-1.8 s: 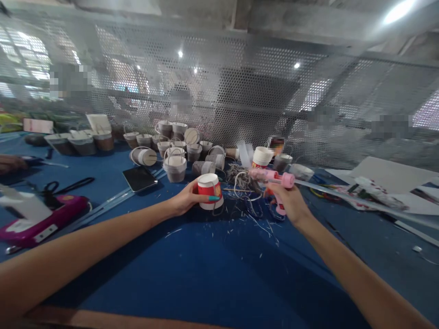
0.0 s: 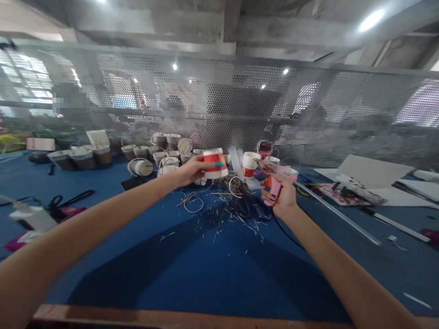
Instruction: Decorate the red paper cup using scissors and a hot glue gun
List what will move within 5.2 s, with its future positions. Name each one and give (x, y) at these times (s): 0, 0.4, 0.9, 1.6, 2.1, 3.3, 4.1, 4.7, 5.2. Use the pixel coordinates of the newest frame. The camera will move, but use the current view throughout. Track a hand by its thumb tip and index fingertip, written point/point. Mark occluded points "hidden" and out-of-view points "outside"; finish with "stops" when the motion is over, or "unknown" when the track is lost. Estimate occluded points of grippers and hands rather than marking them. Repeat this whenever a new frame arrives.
red paper cup: (215, 164) (204, 203) (206, 205) (208, 209) (208, 209) (200, 201) stops
pink hot glue gun: (277, 175) (248, 190) (256, 184) (274, 178) (274, 174) hidden (236, 203) (237, 202) (239, 201)
curled piece of twine: (237, 187) (233, 187) (233, 187) (236, 185) (227, 121) hidden hidden hidden hidden
left hand: (218, 166)/(220, 160) (200, 209)/(207, 194) (205, 217)/(208, 193) (234, 185)/(228, 183) (229, 126)/(223, 133) (204, 215)/(202, 193) stops
right hand: (272, 176)/(267, 177) (243, 193)/(242, 205) (246, 188)/(247, 200) (262, 180)/(265, 187) (261, 179)/(265, 187) unknown

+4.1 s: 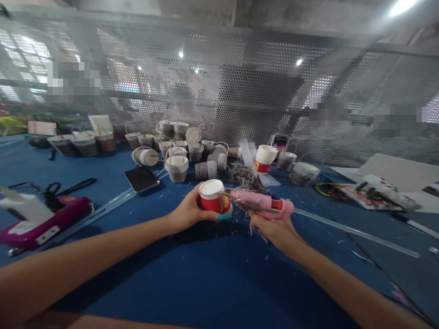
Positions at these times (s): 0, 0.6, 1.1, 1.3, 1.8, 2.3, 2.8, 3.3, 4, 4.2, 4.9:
pink hot glue gun: (263, 203) (265, 202) (266, 201) (266, 200) (267, 199) (267, 198) (267, 197) (281, 200) (293, 202) (295, 203) (302, 208)
right hand: (249, 214)/(256, 228) (251, 211)/(261, 227) (251, 211)/(266, 224) stops

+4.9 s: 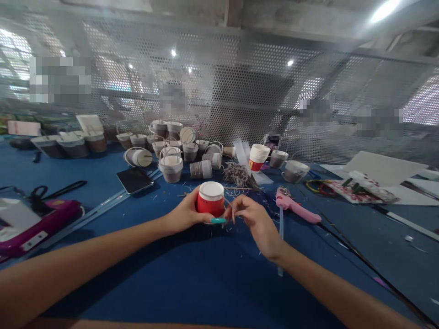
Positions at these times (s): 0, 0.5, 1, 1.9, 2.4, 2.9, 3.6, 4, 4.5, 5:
red paper cup: (211, 201) (210, 206) (208, 204) (211, 206) (212, 208) (214, 210) (217, 215) (218, 217) (219, 217) (211, 205)
left hand: (218, 220)/(216, 193) (212, 214)/(216, 194) (214, 216)/(213, 194) (212, 220)/(217, 196) (211, 221)/(219, 197) (210, 225)/(220, 199) (210, 230)/(223, 201) (209, 231)/(224, 203) (211, 232)/(226, 203) (206, 209)/(217, 194)
right hand: (237, 211)/(236, 215) (241, 197)/(251, 214) (235, 200)/(242, 215) (237, 196)/(243, 211) (238, 196)/(243, 211) (237, 197)/(240, 209) (235, 198)/(240, 210) (235, 198)/(240, 210) (236, 198)/(239, 211) (248, 192)/(247, 190)

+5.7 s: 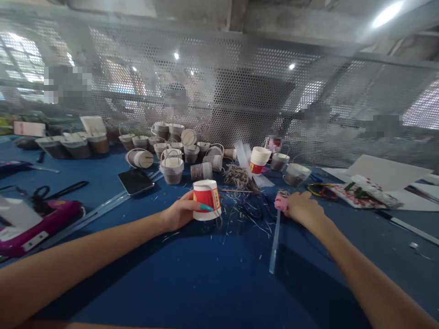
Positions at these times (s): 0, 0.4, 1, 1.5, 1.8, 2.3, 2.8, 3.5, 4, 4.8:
pink hot glue gun: (283, 201) (288, 174) (258, 208) (255, 211) (255, 211) (258, 209) (259, 209) (259, 206) (260, 205) (260, 203)
left hand: (204, 209)/(213, 193) (204, 211)/(214, 197) (209, 215)/(214, 195) (212, 217)/(215, 197) (212, 218)/(215, 196) (210, 218)/(215, 197) (209, 218)/(215, 197) (206, 217)/(216, 196) stops
right hand: (284, 211)/(290, 202) (281, 184)/(283, 181) (247, 217)/(251, 227) (243, 220)/(246, 228) (243, 220)/(245, 228) (245, 219)/(252, 229) (246, 218)/(252, 230) (248, 217)/(254, 225) (249, 216)/(256, 226) (251, 214)/(258, 229)

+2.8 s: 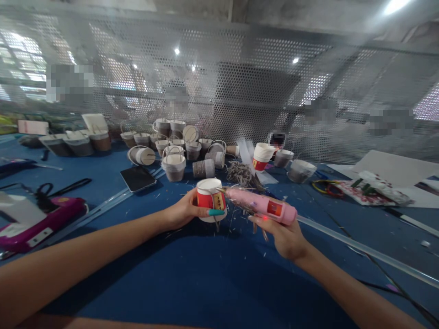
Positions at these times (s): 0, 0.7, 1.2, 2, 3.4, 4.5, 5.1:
red paper cup: (211, 199) (211, 199) (210, 200) (211, 201) (209, 193) (218, 203) (219, 206)
pink hot glue gun: (264, 206) (264, 203) (266, 202) (265, 199) (291, 198) (298, 206) (298, 206)
left hand: (213, 215)/(219, 194) (209, 215)/(219, 193) (209, 216)/(219, 195) (209, 218)/(219, 197) (212, 202)/(214, 189) (222, 217)/(223, 192) (219, 221)/(225, 195)
right hand: (251, 215)/(257, 227) (253, 215)/(259, 223) (254, 213)/(261, 224) (256, 211)/(263, 226) (301, 197)/(300, 193) (252, 193)/(259, 214) (250, 192)/(252, 208)

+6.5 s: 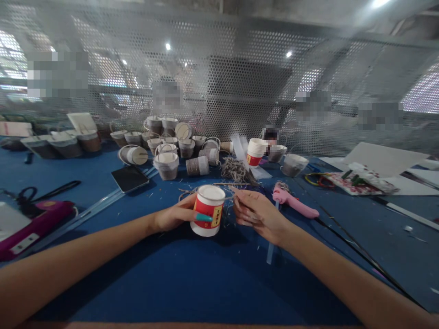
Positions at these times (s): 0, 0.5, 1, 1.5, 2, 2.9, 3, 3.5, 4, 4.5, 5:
red paper cup: (208, 209) (206, 208) (209, 208) (212, 210) (212, 212) (204, 192) (204, 192) (205, 191) (204, 190) (205, 190) (201, 188)
left hand: (202, 220)/(217, 200) (205, 227)/(216, 198) (204, 224)/(216, 195) (204, 225)/(219, 196) (203, 228)/(221, 196) (212, 209)/(205, 180) (211, 208)/(205, 180) (212, 208)/(206, 181) (211, 208)/(206, 181) (212, 208)/(207, 181) (207, 202)/(199, 178)
right hand: (236, 189)/(243, 209) (233, 192)/(239, 210) (233, 193)/(241, 211) (233, 193)/(240, 210) (233, 194)/(242, 211) (247, 200)/(235, 210) (247, 200)/(234, 211) (245, 213)/(224, 198) (252, 211)/(229, 203) (249, 212)/(229, 210) (248, 195)/(236, 179)

